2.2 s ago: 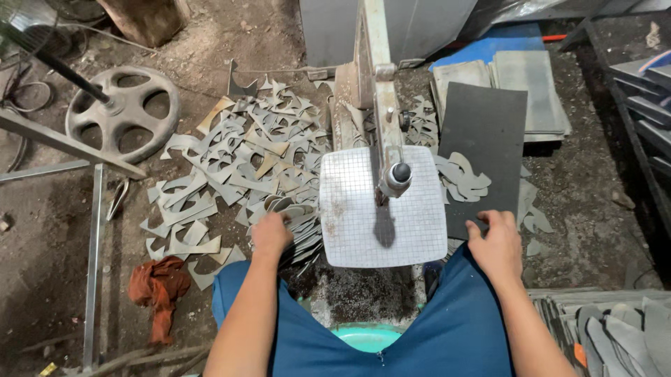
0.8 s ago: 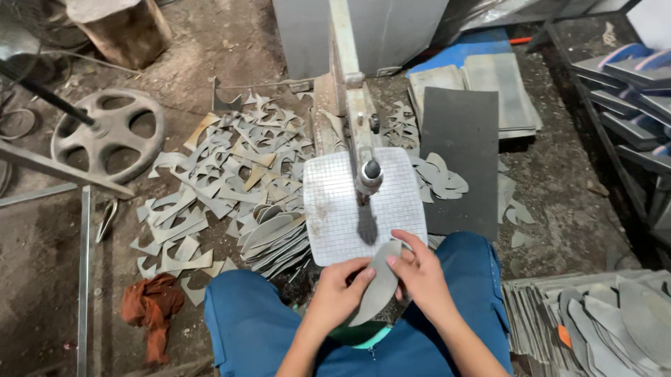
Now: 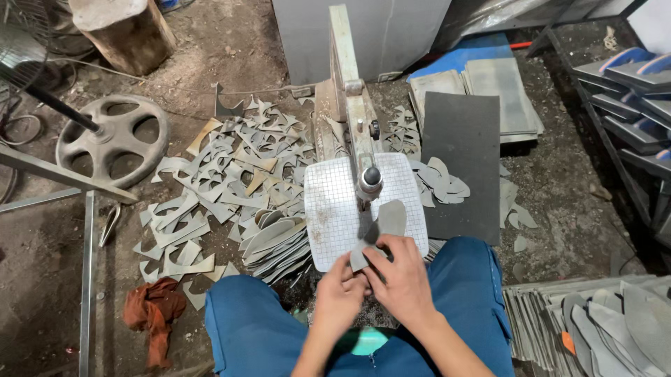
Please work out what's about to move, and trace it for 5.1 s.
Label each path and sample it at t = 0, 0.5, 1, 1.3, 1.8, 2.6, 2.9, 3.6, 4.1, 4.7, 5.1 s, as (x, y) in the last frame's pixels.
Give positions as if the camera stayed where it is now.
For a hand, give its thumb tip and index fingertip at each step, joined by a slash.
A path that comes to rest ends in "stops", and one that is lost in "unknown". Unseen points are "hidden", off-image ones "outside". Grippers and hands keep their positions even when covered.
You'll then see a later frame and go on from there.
gray leaf-shaped sheet piece: (384, 230) (374, 232) (375, 228) (378, 222) (376, 218) (375, 216) stops
left hand: (364, 275)/(360, 251) (352, 255)/(338, 237) (361, 248)/(350, 233) (360, 244)/(350, 233) (360, 240)/(350, 229) (359, 238)/(350, 225) (361, 241)/(351, 224) (364, 238)/(351, 215) (394, 263)/(356, 229) (385, 252)/(352, 223) (378, 246)/(349, 219)
right hand: (366, 268)/(365, 247) (382, 249)/(389, 220) (389, 242)/(394, 211) (389, 238)/(391, 208) (389, 234)/(391, 205) (389, 232)/(392, 204) (387, 232)/(393, 204) (385, 230)/(397, 207) (382, 231)/(398, 212) (377, 232)/(397, 219) (375, 232)/(403, 200)

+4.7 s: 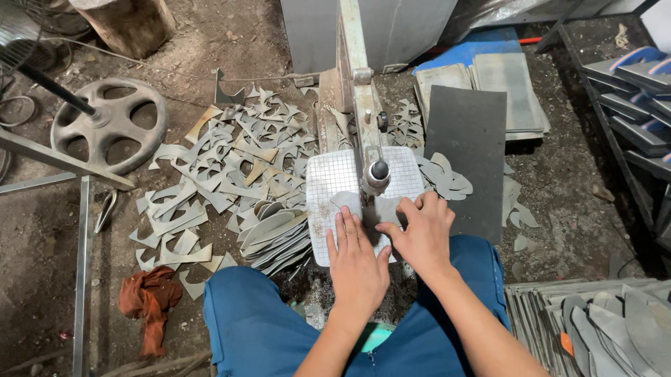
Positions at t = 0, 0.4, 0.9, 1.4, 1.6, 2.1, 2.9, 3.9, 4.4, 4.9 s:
left hand: (387, 248)/(353, 218) (380, 242)/(351, 213) (369, 230)/(346, 203) (360, 223)/(346, 195) (359, 220)/(346, 193) (361, 216)/(346, 187) (392, 244)/(361, 221) (379, 237)/(353, 210) (368, 236)/(350, 202) (363, 229)/(349, 196)
right hand: (378, 227)/(400, 214) (377, 227)/(407, 196) (377, 227)/(402, 211) (368, 222)/(400, 215) (367, 222)/(398, 215) (379, 239)/(394, 214) (390, 240)/(396, 223) (386, 244)/(389, 204) (385, 244)/(383, 199) (382, 237)/(386, 197)

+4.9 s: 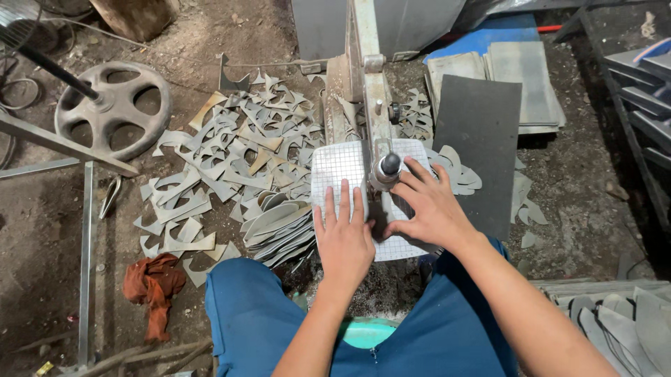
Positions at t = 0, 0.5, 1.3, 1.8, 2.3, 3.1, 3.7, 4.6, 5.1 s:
gray leaf-shaped sheet piece: (386, 201) (385, 199) (382, 198) (384, 193) (387, 192) (389, 189) (391, 186) (394, 182) (396, 180)
left hand: (369, 224)/(355, 190) (362, 219)/(348, 194) (368, 230)/(365, 210) (366, 227)/(365, 209) (364, 225)/(364, 205) (362, 217)/(364, 200) (360, 213)/(362, 195) (358, 205)/(363, 184) (358, 200)/(363, 182)
right hand: (388, 232)/(393, 191) (379, 231)/(391, 189) (386, 218)/(396, 190) (389, 197)/(399, 190) (389, 197)/(400, 189) (389, 194)/(403, 183) (389, 195)/(398, 164) (389, 195)/(403, 169) (390, 193)/(405, 170)

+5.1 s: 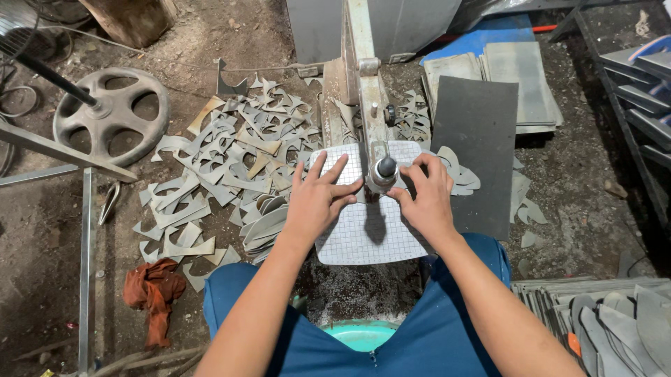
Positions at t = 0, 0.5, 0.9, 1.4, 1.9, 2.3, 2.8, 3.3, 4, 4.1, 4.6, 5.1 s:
gray leaf-shaped sheet piece: (394, 182) (396, 180) (399, 176) (474, 152) (451, 186) stops
gray leaf-shaped sheet piece: hidden hidden hidden hidden (271, 206) (314, 225) (385, 256) (400, 273) (382, 247) (383, 245) (383, 236) (382, 229)
left hand: (356, 203)/(361, 184) (356, 199)/(362, 181) (355, 188)/(363, 171) (260, 194)/(254, 183) (267, 206)/(269, 202) (265, 235)/(264, 230) (372, 292)/(380, 271) (407, 308)/(393, 259) (361, 254)/(356, 253) (349, 256)/(335, 239) (373, 265)/(362, 233) (380, 254)/(361, 225)
right hand: (389, 195)/(402, 172) (392, 193)/(406, 175) (395, 187)/(407, 168) (481, 159)/(521, 140) (462, 220)/(475, 209) (468, 225)/(469, 221) (399, 269)/(394, 244) (393, 277)/(400, 261) (398, 270)/(399, 239) (400, 268)/(401, 238) (399, 260)/(401, 231) (397, 252)/(397, 227)

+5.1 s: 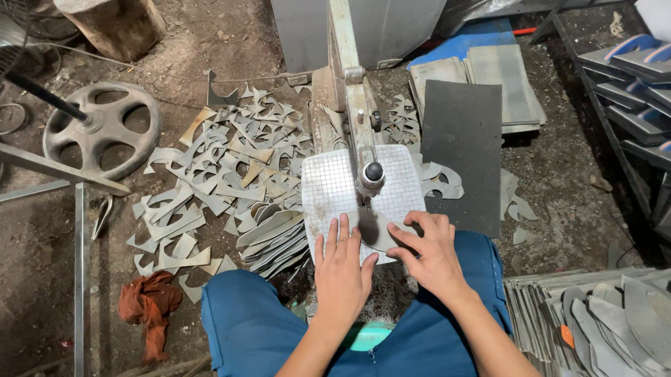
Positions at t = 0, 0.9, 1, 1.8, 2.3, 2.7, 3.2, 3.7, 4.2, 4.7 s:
right hand: (391, 253)/(390, 228) (389, 247)/(390, 223) (389, 247)/(390, 225) (390, 246)/(390, 224) (391, 246)/(390, 225) (390, 245)/(389, 224) (389, 245)/(389, 223) (388, 243)/(388, 221) (386, 242)/(389, 220) (383, 240)/(388, 219)

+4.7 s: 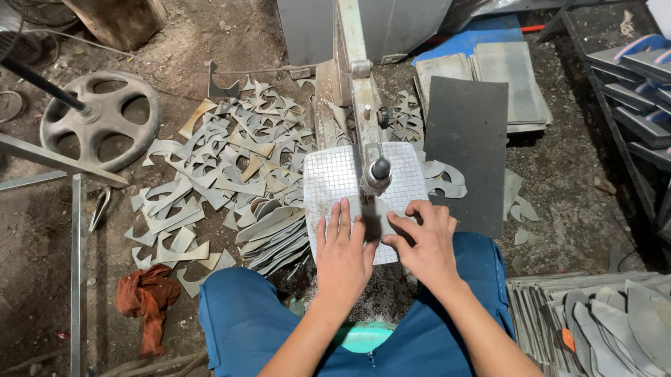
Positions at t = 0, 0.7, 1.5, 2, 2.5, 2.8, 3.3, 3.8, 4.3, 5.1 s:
left hand: (373, 244)/(358, 219) (367, 234)/(356, 213) (365, 229)/(354, 210) (361, 224)/(347, 184) (363, 219)/(349, 176) (363, 217)/(351, 171) (361, 221)/(349, 196) (375, 231)/(353, 201) (368, 231)/(352, 196) (363, 223)/(353, 187)
right hand: (385, 240)/(391, 218) (380, 237)/(389, 215) (380, 234)/(386, 213) (373, 232)/(382, 213) (368, 229)/(380, 212) (363, 232)/(377, 211) (384, 242)/(381, 215) (390, 242)/(381, 215) (382, 241)/(386, 202) (372, 237)/(379, 194)

